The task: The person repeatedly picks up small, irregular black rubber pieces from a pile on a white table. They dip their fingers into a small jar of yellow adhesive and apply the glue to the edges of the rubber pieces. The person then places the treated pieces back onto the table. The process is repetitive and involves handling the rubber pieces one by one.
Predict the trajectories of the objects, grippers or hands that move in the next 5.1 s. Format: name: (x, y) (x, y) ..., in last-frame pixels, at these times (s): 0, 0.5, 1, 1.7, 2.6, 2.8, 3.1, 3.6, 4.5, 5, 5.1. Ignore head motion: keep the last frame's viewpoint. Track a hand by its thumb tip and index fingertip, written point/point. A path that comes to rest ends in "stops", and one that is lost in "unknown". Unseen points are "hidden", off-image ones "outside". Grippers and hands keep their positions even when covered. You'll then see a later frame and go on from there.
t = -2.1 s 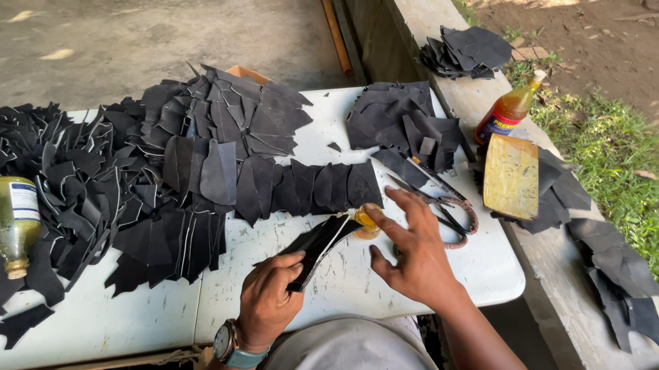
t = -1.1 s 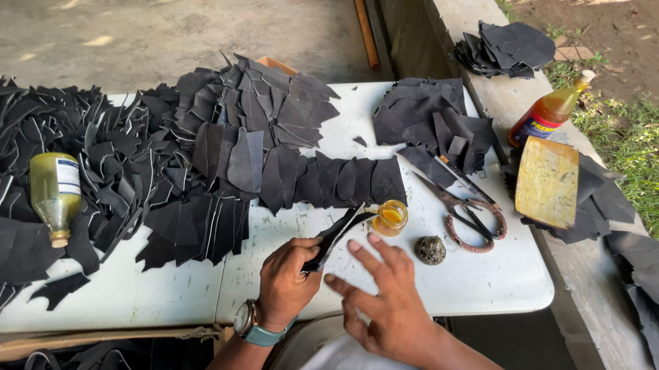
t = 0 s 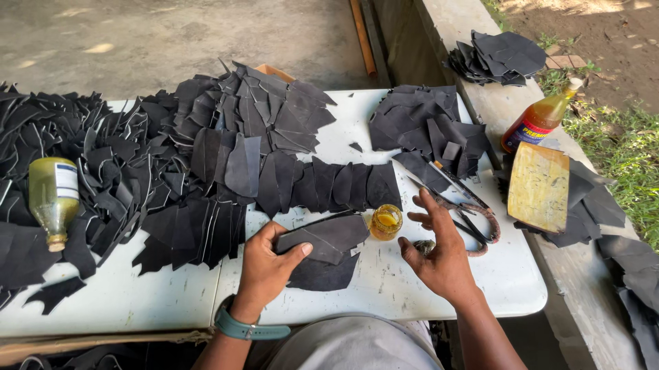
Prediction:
bunch of black rubber pieces: (324, 250) (272, 276) (342, 255) (335, 260) (325, 251) stops
bunch of black rubber pieces: (168, 239) (168, 239) (168, 239) (168, 239) (168, 239) (154, 231) (160, 205) (355, 241) (359, 255) stops
small jar of yellow adhesive: (386, 222) (384, 224) (404, 218) (397, 227) (399, 226) (398, 226) (399, 230) (409, 215) stops
left hand: (309, 244)/(300, 238) (257, 270)/(251, 252) (350, 236)/(366, 221) (349, 230)/(360, 217) (197, 259)/(185, 246) (178, 251)/(172, 244) (121, 228)/(118, 221) (334, 248)/(331, 215) (338, 250)/(340, 231) (346, 248)/(334, 227) (344, 251)/(337, 221)
right hand: (401, 243)/(425, 186) (380, 251)/(404, 184) (397, 235)/(422, 178) (392, 245)/(409, 185) (398, 245)/(412, 188) (396, 246)/(411, 189) (396, 246)/(443, 173) (373, 240)/(390, 187) (378, 253)/(385, 209) (383, 252)/(398, 207) (383, 251)/(401, 204)

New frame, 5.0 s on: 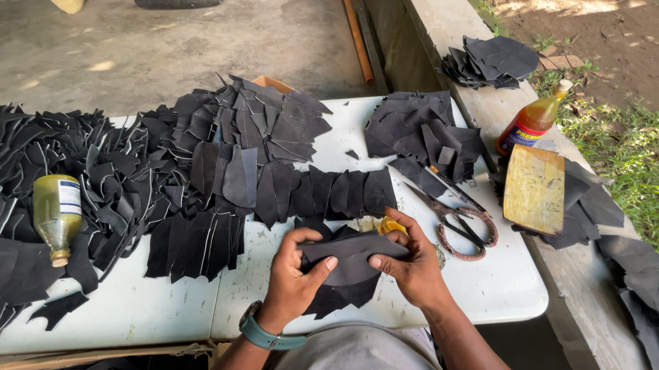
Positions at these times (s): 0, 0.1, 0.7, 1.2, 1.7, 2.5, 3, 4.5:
bunch of black rubber pieces: (348, 262) (347, 263) (335, 248) (340, 249) (339, 249) (333, 249) (332, 247) (351, 262)
left hand: (332, 259)/(321, 238) (331, 262)/(324, 232) (319, 257)/(315, 249) (324, 263)/(321, 249) (326, 267)/(322, 252) (324, 264)/(320, 252) (320, 265)/(319, 249) (340, 273)/(334, 260)
right hand: (372, 261)/(386, 214) (371, 260)/(388, 212) (383, 257)/(385, 228) (407, 262)/(402, 227) (367, 280)/(373, 223) (343, 312)/(338, 265) (345, 300)/(343, 248) (373, 254)/(383, 206)

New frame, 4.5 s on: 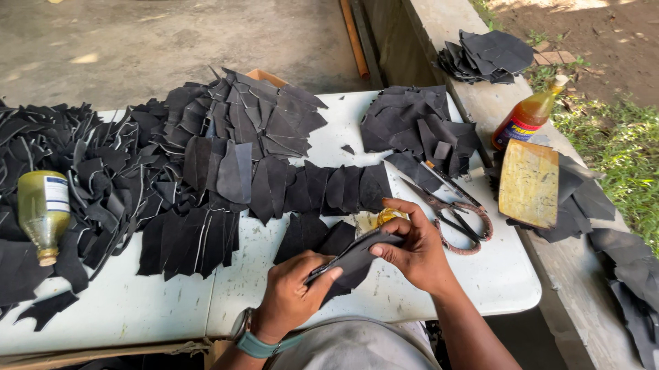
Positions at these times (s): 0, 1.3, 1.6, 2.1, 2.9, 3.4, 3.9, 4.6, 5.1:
bunch of black rubber pieces: (350, 259) (340, 246) (334, 248) (333, 246) (328, 240) (327, 239) (327, 240) (333, 246) (334, 249)
left hand: (338, 270)/(332, 257) (324, 268)/(316, 261) (320, 268)/(313, 259) (315, 265)/(314, 253) (303, 267)/(308, 252) (308, 265)/(304, 252) (302, 265)/(305, 256) (310, 266)/(308, 262) (312, 268)/(309, 258)
right hand: (372, 251)/(382, 203) (389, 289)/(382, 230) (367, 293)/(360, 238) (342, 315)/(329, 278) (331, 309)/(322, 268) (329, 317)/(318, 274) (333, 303)/(325, 259) (370, 278)/(368, 226) (380, 266)/(385, 219)

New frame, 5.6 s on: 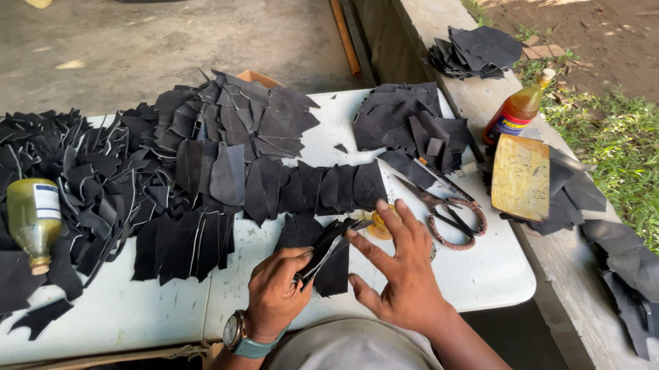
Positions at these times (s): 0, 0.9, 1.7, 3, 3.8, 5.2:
bunch of black rubber pieces: (325, 250) (320, 249) (325, 250) (251, 255) (287, 263) (270, 242)
bunch of black rubber pieces: (158, 249) (158, 249) (158, 249) (158, 249) (158, 249) (113, 241)
left hand: (309, 267)/(305, 258) (305, 265)/(302, 261) (311, 265)/(304, 260) (244, 241)/(234, 234) (299, 229)/(301, 230) (80, 262)/(77, 251)
right hand: (352, 278)/(350, 234) (398, 236)/(397, 212) (369, 277)/(353, 234) (408, 253)/(450, 195) (390, 258)/(417, 204) (397, 253)/(420, 202)

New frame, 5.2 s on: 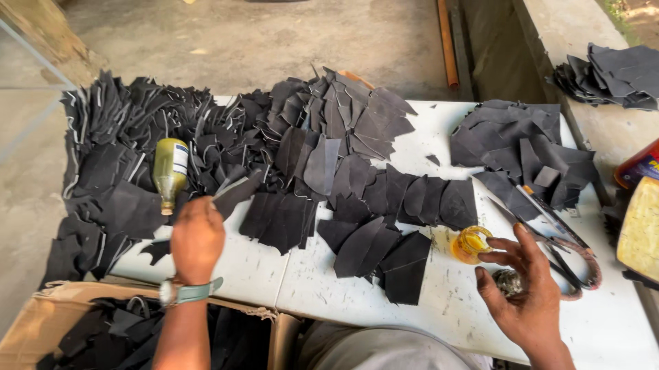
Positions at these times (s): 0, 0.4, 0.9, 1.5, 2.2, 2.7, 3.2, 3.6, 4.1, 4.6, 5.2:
bunch of black rubber pieces: (235, 195) (364, 236) (414, 238) (414, 244) (423, 249) (403, 243) (408, 241) (405, 242) (410, 244) (412, 242) (414, 240)
left hand: (209, 206)/(208, 198) (325, 215)/(328, 209) (394, 227)/(394, 211) (395, 218)/(389, 217) (410, 258)/(409, 235) (392, 237)/(401, 228) (393, 243)/(394, 230) (382, 247)/(393, 228) (374, 261)/(398, 231) stops
right hand: (478, 274)/(519, 227) (431, 263)/(465, 193) (428, 247)/(453, 197) (431, 249)/(454, 202) (437, 255)/(458, 212) (469, 264)/(472, 226) (472, 269)/(475, 237) (506, 270)/(514, 237) (451, 286)/(456, 216) (415, 310)/(409, 251) (407, 312)/(405, 251)

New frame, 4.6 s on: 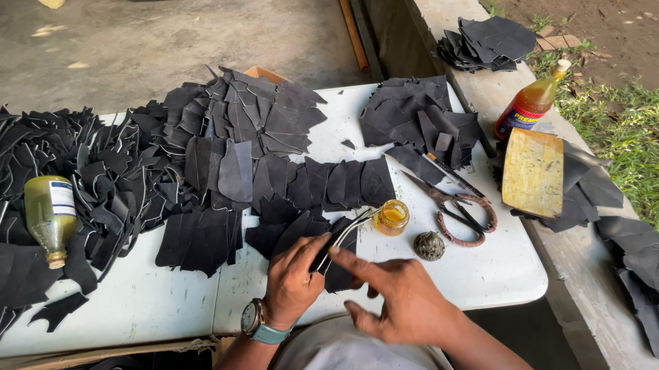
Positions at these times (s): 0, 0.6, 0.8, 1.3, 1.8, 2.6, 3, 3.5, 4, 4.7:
bunch of black rubber pieces: (340, 237) (341, 235) (338, 243) (331, 243) (337, 248) (360, 300) (356, 296) (345, 280) (332, 270) (337, 244)
left hand: (309, 263)/(322, 232) (309, 265)/(321, 232) (306, 268)/(320, 235) (315, 243)/(312, 236) (319, 246)/(318, 246) (349, 293)/(338, 280) (345, 288)/(342, 273) (332, 278)/(332, 264) (320, 269)/(322, 256) (319, 249)/(318, 232)
right hand: (354, 308)/(335, 250) (345, 312)/(331, 253) (365, 284)/(358, 226) (405, 235)/(395, 215) (402, 241)/(394, 218) (377, 298)/(343, 264) (379, 294)/(356, 266) (392, 306)/(362, 270) (388, 303)/(368, 268) (370, 259)/(377, 212)

